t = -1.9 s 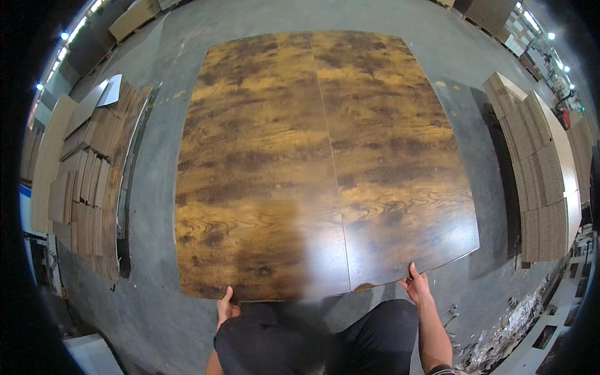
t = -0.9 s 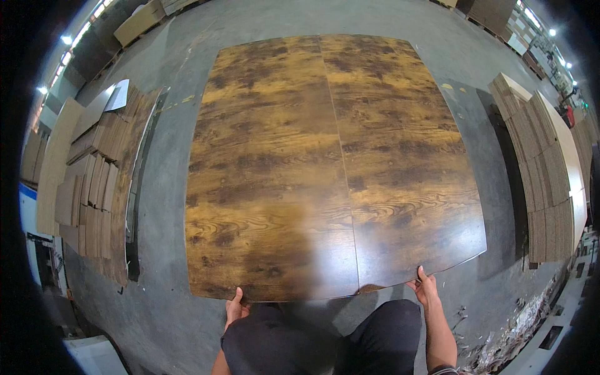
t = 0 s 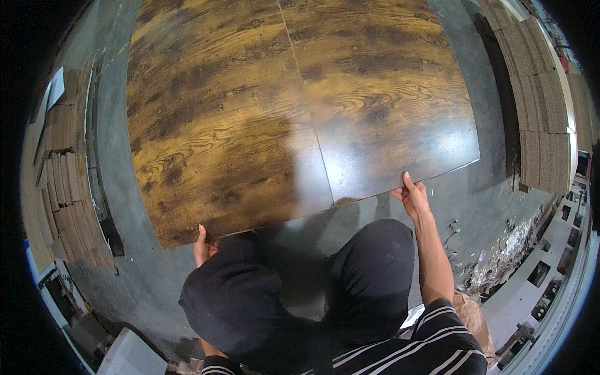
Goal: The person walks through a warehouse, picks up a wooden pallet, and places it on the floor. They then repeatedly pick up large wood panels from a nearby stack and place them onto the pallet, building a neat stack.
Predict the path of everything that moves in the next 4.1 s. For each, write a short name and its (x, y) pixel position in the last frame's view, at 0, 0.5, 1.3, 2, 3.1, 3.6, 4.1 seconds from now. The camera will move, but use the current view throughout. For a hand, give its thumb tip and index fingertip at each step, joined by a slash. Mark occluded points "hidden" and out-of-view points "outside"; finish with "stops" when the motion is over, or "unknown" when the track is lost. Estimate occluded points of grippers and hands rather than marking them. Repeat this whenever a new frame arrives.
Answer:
rustic brown wood panel: (217, 96) (218, 96) (188, 55) stops
rustic brown wood panel: (382, 72) (384, 74) (385, 31) stops
right hand: (407, 172)/(400, 182) (406, 173)/(398, 177) (397, 192)/(399, 196) outside outside outside outside

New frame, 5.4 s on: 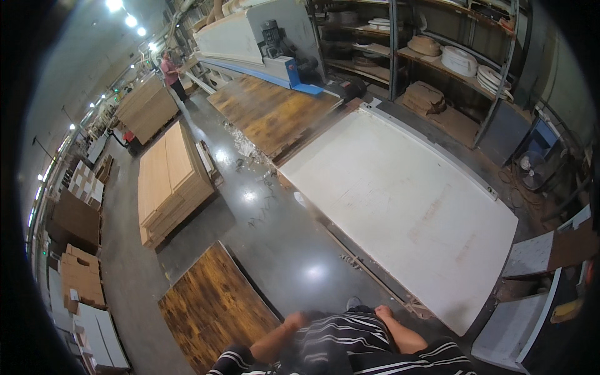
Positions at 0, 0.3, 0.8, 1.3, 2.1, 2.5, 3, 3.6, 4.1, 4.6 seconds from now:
rustic brown wood panel: (270, 110) (270, 110) (270, 110) (270, 110) (333, 162) (337, 199) (367, 331) outside outside outside
left hand: (308, 321)/(308, 318) (315, 309)/(315, 306) (312, 301)/(311, 301) (304, 315)/(304, 315) (320, 344)/(318, 344) (329, 353)/(327, 352) (327, 353)/(323, 352) (366, 324)/(363, 324) (371, 360)/(367, 362) (298, 366)/(298, 360)
right hand: (376, 312)/(374, 312) (379, 301)/(377, 301) (361, 277)/(364, 273) (371, 242)/(372, 240) (384, 233)/(378, 235) (397, 249)/(397, 249) (417, 326)/(418, 321) (481, 351)/(476, 354) (476, 333)/(474, 333) (431, 293)/(435, 290)

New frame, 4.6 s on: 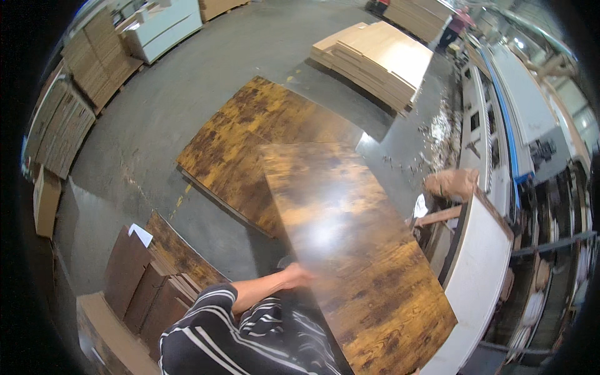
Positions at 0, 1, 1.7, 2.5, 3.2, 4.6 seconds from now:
rustic brown wood panel: (354, 251) (352, 150) (328, 137) (320, 135) (314, 133) (311, 134)
left hand: (313, 277)/(316, 272) (330, 183)/(330, 186) (310, 169)/(300, 165) (313, 174)/(301, 166) unknown
right hand: (419, 353)/(412, 354) (425, 187)/(425, 195) (377, 177)/(375, 181) (351, 172)/(353, 172) (344, 168)/(347, 167) (340, 166)/(347, 164)

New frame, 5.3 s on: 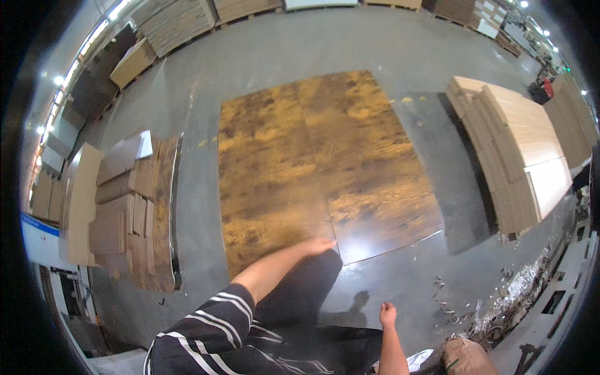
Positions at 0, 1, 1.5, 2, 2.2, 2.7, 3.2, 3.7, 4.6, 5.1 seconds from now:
left hand: (336, 246)/(333, 248) (307, 346)/(305, 336) unknown
right hand: (382, 304)/(385, 303) outside outside outside outside outside outside outside outside/(156, 371) outside

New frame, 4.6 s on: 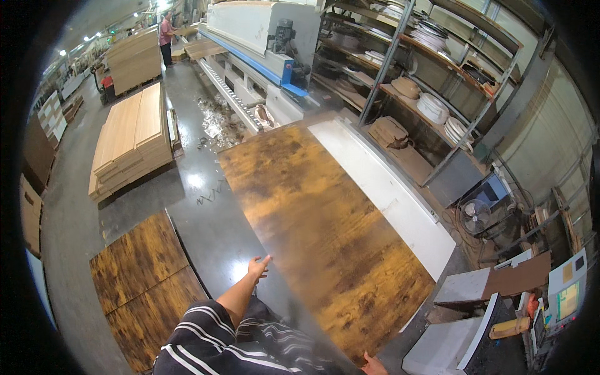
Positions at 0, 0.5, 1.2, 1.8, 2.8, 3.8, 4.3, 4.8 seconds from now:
rustic brown wood panel: (323, 234) (323, 261) (191, 242) (123, 239) (154, 233) (148, 250) (147, 255) (145, 257)
left hand: (270, 257)/(260, 258) (278, 272)/(276, 278) (198, 296)/(197, 296) (156, 311)/(166, 321) (161, 271)/(162, 278) (210, 264)/(202, 265) (204, 264)/(196, 264) (202, 263)/(189, 268)
right hand: (365, 351)/(363, 356) (402, 344)/(401, 350) (390, 283)/(389, 292) (268, 184)/(273, 191) (214, 183)/(218, 188) (188, 197)/(176, 201) (180, 199)/(169, 204) (176, 204)/(165, 208)

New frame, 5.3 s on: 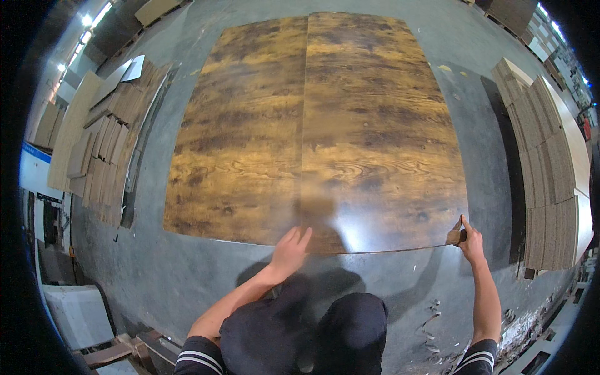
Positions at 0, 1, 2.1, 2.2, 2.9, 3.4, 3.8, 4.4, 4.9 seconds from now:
rustic brown wood panel: (382, 124) (402, 141) stops
left hand: (305, 253)/(309, 228) (255, 246)/(270, 236) outside outside unknown
right hand: (458, 244)/(463, 216) (399, 289)/(414, 275) unknown

